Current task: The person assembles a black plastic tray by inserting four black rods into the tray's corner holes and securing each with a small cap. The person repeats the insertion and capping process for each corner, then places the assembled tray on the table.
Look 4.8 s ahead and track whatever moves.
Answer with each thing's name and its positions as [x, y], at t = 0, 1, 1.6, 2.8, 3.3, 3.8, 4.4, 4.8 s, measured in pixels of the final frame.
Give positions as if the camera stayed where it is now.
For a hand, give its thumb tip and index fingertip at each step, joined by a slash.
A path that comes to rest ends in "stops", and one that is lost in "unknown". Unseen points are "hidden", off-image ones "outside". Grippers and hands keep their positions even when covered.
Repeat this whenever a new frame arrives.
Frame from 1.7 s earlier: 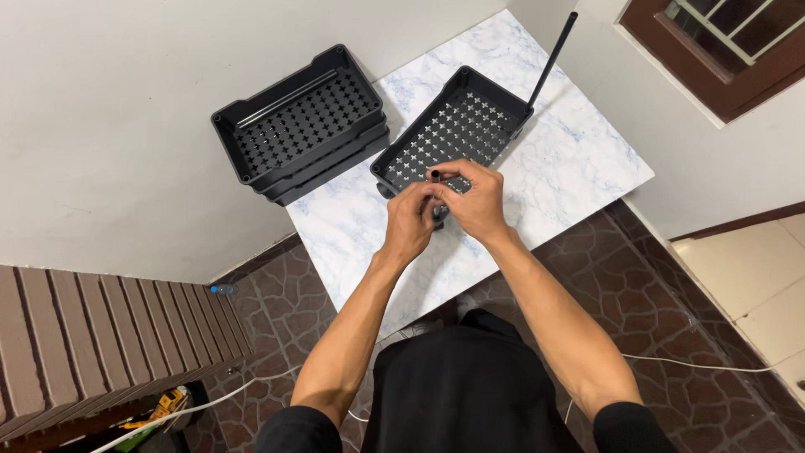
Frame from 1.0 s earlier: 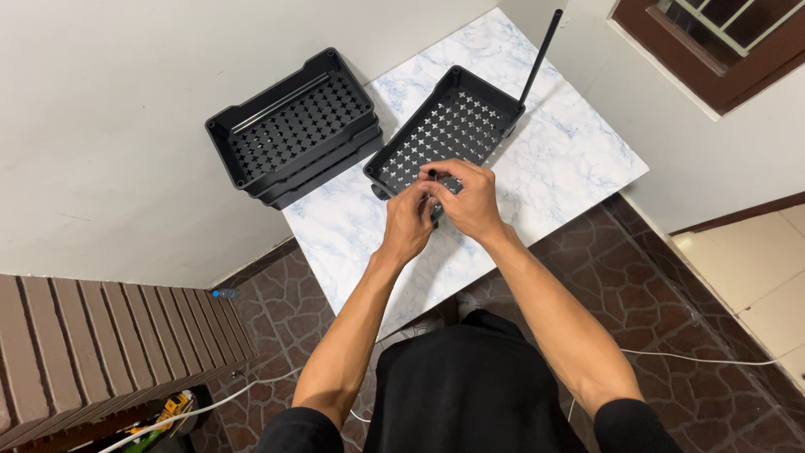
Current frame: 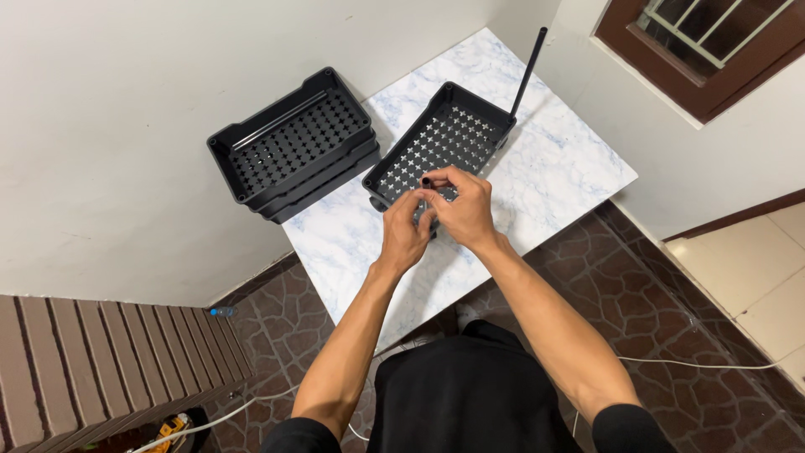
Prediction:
right hand: [418, 189]/[426, 176] [419, 190]/[424, 175] [419, 192]/[425, 175] [425, 184]/[431, 165] [427, 183]/[433, 166] [426, 185]/[427, 169] [428, 181]/[429, 166] [428, 183]/[421, 159]

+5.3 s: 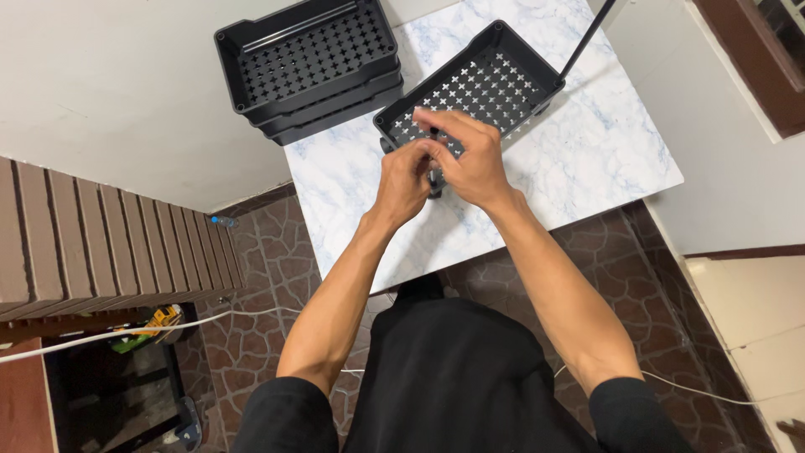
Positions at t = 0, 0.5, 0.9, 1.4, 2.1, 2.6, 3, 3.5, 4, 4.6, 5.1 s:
right hand: [422, 143]/[420, 114] [430, 142]/[419, 114] [426, 143]/[420, 117] [428, 140]/[423, 119] [419, 145]/[427, 128] [422, 144]/[436, 125] [421, 142]/[439, 127] [423, 146]/[434, 125] [417, 152]/[429, 132] [419, 148]/[421, 121] [428, 144]/[426, 122]

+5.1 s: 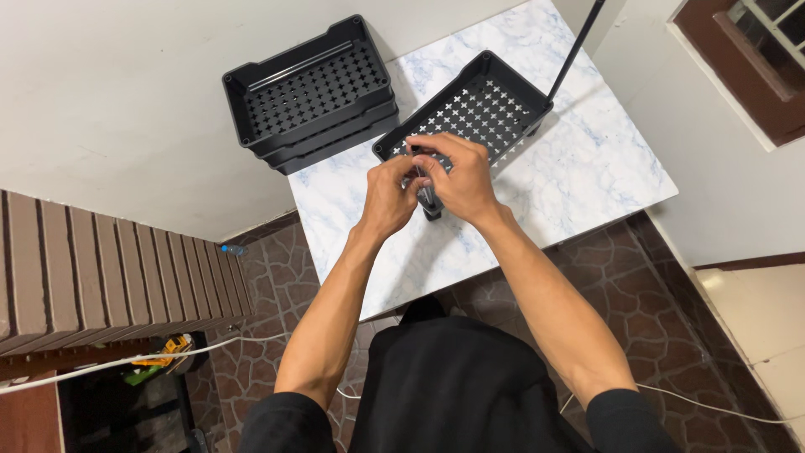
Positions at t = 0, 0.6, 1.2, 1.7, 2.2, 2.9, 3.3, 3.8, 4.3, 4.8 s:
black perforated tray with wheels: [464, 123] [464, 123] [464, 123] [464, 123] [464, 123] [464, 123] [464, 123] [474, 111] [518, 75] [554, 54]
black rod: [423, 180] [426, 180] [425, 181] [420, 183] [422, 182] [421, 178] [420, 181] [438, 172] [451, 140] [475, 140]
left hand: [425, 179]/[425, 163] [426, 182]/[422, 168] [426, 185]/[421, 165] [419, 183]/[419, 170] [422, 182]/[419, 168] [427, 183]/[422, 151] [429, 166]/[425, 167] [439, 195]/[428, 195] [463, 138]/[456, 145] [492, 143]/[484, 143]
right hand: [415, 159]/[412, 138] [412, 163]/[414, 146] [411, 158]/[422, 142] [407, 163]/[412, 144] [403, 163]/[417, 145] [434, 159]/[446, 152] [443, 233]/[474, 201] [437, 197]/[437, 186] [483, 192]/[494, 160] [540, 168]/[540, 110]

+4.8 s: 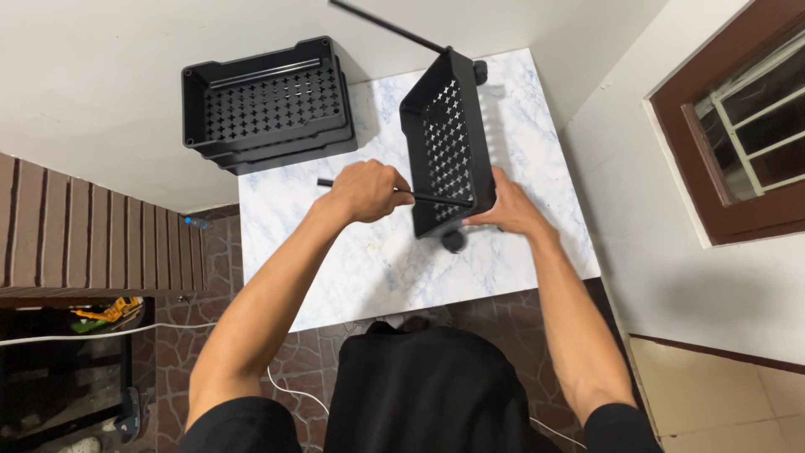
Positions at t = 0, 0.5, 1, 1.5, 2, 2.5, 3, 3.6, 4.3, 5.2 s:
black perforated tray with wheels: [448, 148] [422, 144] [407, 143] [429, 157] [422, 172] [391, 174] [383, 173] [381, 174] [375, 174] [367, 180]
black rod: [396, 193] [406, 227] [404, 218] [399, 211] [387, 128] [345, 158] [353, 120] [363, 122] [354, 114] [338, 120]
left hand: [410, 201]/[406, 197] [416, 221]/[406, 244] [420, 220]/[411, 234] [423, 208]/[416, 215] [410, 122]/[398, 132] [371, 121]/[380, 153] [379, 107]/[366, 130] [391, 95]/[382, 126] [397, 89]/[378, 111] [380, 97]/[363, 116]
right hand: [467, 227]/[481, 168] [473, 228]/[483, 166] [450, 223]/[482, 177] [469, 218]/[520, 198] [501, 147]/[513, 86] [453, 148]/[458, 81] [443, 109]/[428, 77] [412, 100]/[420, 79] [406, 96]/[418, 81] [393, 101]/[405, 86]

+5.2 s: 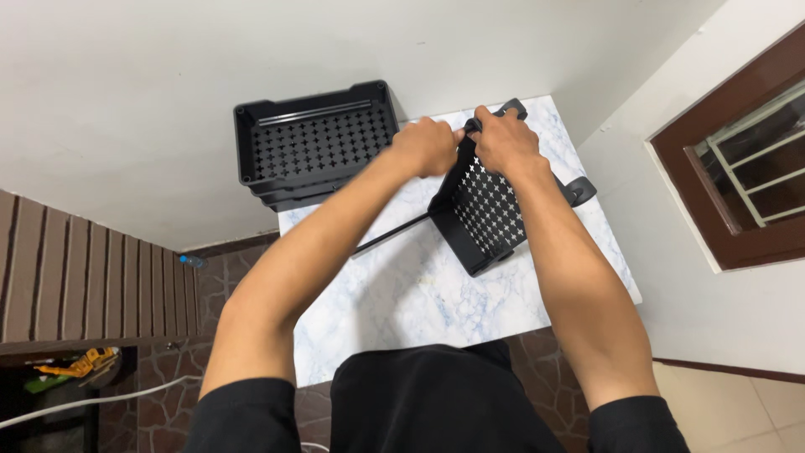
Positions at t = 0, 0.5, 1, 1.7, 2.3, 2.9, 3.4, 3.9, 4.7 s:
black rod: [415, 152] [406, 163] [410, 158] [409, 155] [403, 158] [402, 158] [405, 152] [400, 155] [395, 162]
left hand: [461, 133]/[437, 149] [461, 144]/[442, 147] [460, 136]/[440, 145] [458, 139]/[436, 140] [459, 137]/[434, 140] [459, 141]/[432, 146] [457, 135]/[431, 147] [462, 133]/[440, 145] [452, 144]/[422, 154]

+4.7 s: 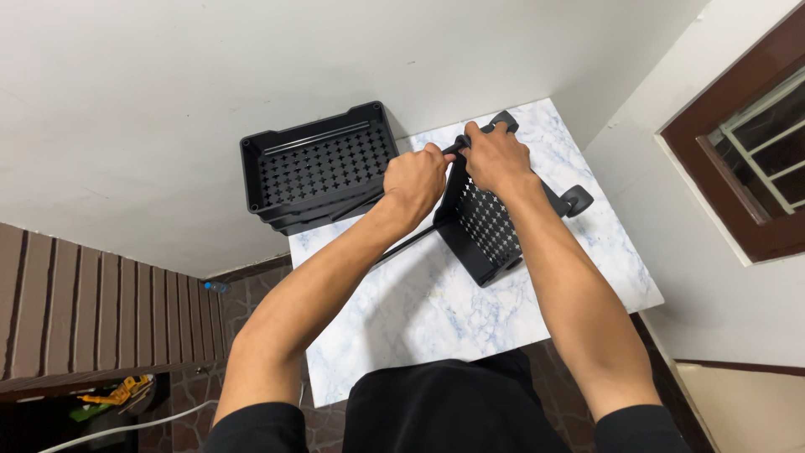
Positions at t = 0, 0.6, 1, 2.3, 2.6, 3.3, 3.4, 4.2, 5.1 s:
left hand: [453, 158]/[425, 169] [449, 161]/[426, 169] [459, 148]/[434, 175] [452, 152]/[430, 163] [452, 144]/[429, 158] [456, 140]/[441, 175] [455, 142]/[434, 169] [456, 153]/[432, 160] [456, 142]/[432, 173]

